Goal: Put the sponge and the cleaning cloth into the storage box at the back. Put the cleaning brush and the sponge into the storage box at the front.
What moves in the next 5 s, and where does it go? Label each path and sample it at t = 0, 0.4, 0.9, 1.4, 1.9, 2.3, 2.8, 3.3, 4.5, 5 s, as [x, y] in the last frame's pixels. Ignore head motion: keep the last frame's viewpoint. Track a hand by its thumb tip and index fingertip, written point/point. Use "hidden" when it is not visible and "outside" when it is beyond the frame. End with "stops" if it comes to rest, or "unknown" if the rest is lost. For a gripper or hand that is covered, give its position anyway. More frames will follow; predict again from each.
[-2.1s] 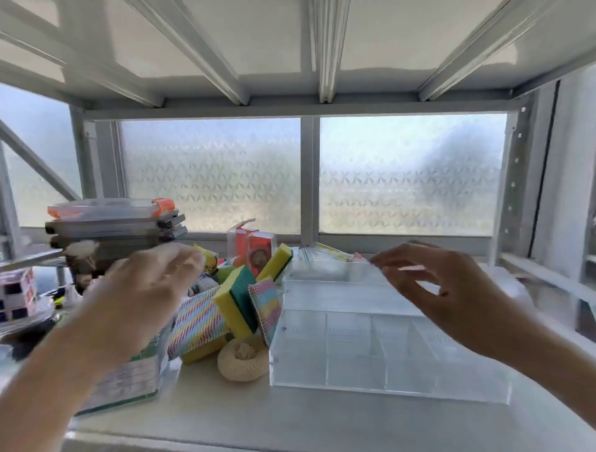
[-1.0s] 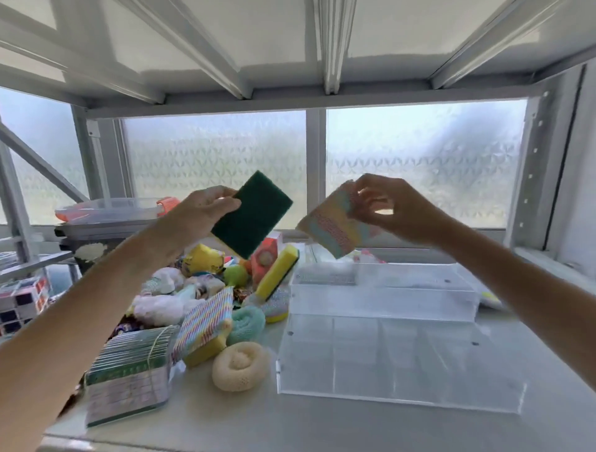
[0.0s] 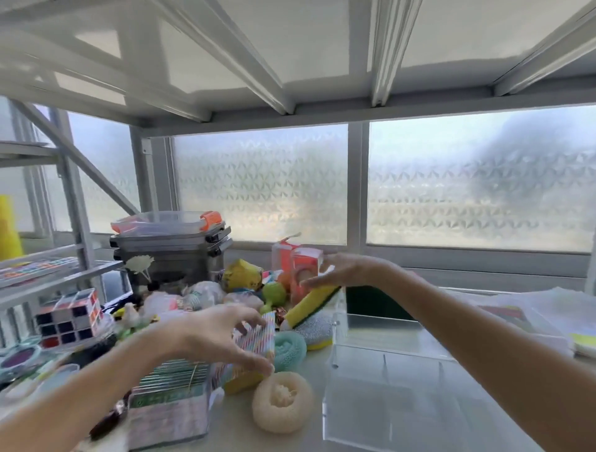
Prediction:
rectangular yellow and green sponge: [311, 304] [320, 255] [501, 280] [510, 316] stops
rainbow striped cleaning cloth: [250, 347] [246, 313] [365, 266] [386, 297] stops
wavy yellow scouring sponge: [244, 380] [244, 380] [244, 380] [244, 380] [247, 359] [320, 322] [358, 390] [393, 429] stops
teal round scrubber: [288, 350] [288, 350] [288, 350] [288, 350] [282, 353] [452, 315] [567, 422] [561, 423] stops
beige round scrubber: [282, 402] [282, 402] [282, 402] [282, 402] [282, 402] [282, 402] [282, 402] [257, 424] [497, 389] [487, 409]
oval yellow and silver sponge: [315, 331] [315, 331] [315, 331] [315, 331] [315, 331] [315, 331] [306, 329] [300, 329] [404, 371] [405, 383]
left hand: [273, 368]/[272, 318] [266, 303]/[254, 312] [352, 244]/[344, 235] [312, 293]/[309, 277] [260, 373]/[274, 337] [305, 282]/[307, 280] [350, 338]/[337, 317] [309, 332]/[309, 309] [402, 325]/[390, 323] [426, 371]/[410, 332]
right hand: [302, 285]/[311, 280] [324, 260]/[321, 241] [497, 272]/[481, 258] [412, 278]/[400, 261] [293, 344]/[283, 335] [467, 311]/[454, 292] [538, 394]/[545, 389] [271, 440]/[260, 406] [523, 380]/[488, 383] [526, 401]/[476, 392]

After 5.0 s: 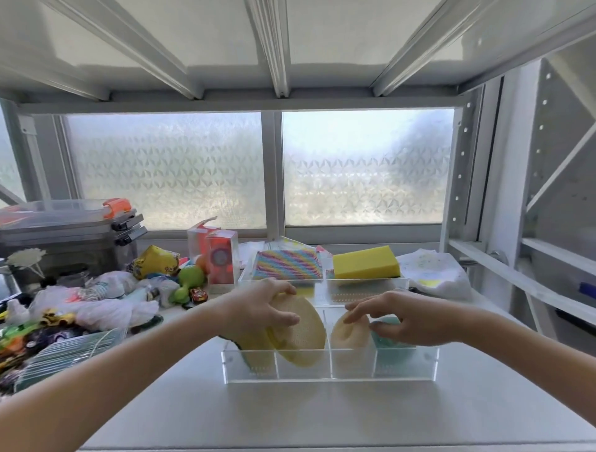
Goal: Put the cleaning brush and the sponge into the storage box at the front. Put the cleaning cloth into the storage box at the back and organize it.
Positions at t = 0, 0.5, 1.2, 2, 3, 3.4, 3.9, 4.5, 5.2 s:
rectangular yellow and green sponge: [366, 264] [366, 264] [366, 264] [366, 264] [364, 262] [363, 264] [311, 243] [280, 261] [277, 260]
rainbow striped cleaning cloth: [288, 265] [288, 265] [288, 265] [288, 265] [288, 266] [298, 258] [244, 198] [239, 195] [234, 201]
wavy yellow scouring sponge: [253, 349] [253, 349] [253, 349] [247, 327] stops
left hand: [306, 315]/[301, 289] [300, 301]/[291, 286] [293, 285]/[281, 293] [253, 294]/[237, 292] [292, 261]/[288, 249] [295, 276]/[301, 253] [249, 221]/[249, 195] [241, 203]/[246, 189] [232, 206]/[241, 195]
right hand: [372, 324]/[341, 324] [362, 334]/[351, 319] [356, 326]/[345, 312] [399, 349]/[385, 323] [376, 269]/[377, 255] [376, 278]/[373, 266] [325, 255]/[324, 243] [293, 272]/[293, 262] [302, 275]/[296, 264]

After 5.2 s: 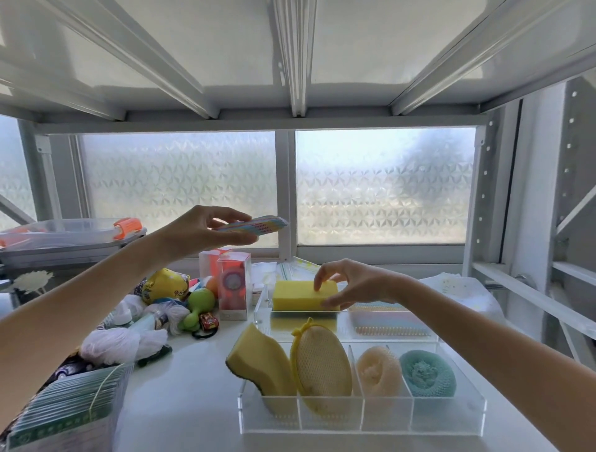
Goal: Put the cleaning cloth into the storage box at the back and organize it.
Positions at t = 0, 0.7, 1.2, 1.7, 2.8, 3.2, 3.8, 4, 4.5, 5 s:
rainbow striped cleaning cloth: [252, 226] [279, 238] [350, 263] [397, 300] [385, 303] stops
left hand: [253, 234]/[259, 219] [282, 249]/[284, 231] [348, 275]/[345, 256] [404, 303]/[402, 296] [360, 306]/[355, 295] [343, 298]/[337, 303] [339, 298]/[331, 308] [334, 282]/[335, 285] [254, 440]/[264, 386] [241, 412]/[248, 348]
right hand: [323, 305]/[316, 292] [316, 299]/[307, 291] [419, 294]/[410, 291] [473, 301]/[467, 305] [405, 307]/[403, 305] [404, 307]/[402, 306] [406, 305]/[401, 305] [414, 301]/[405, 303] [481, 418]/[445, 379] [474, 417]/[446, 362]

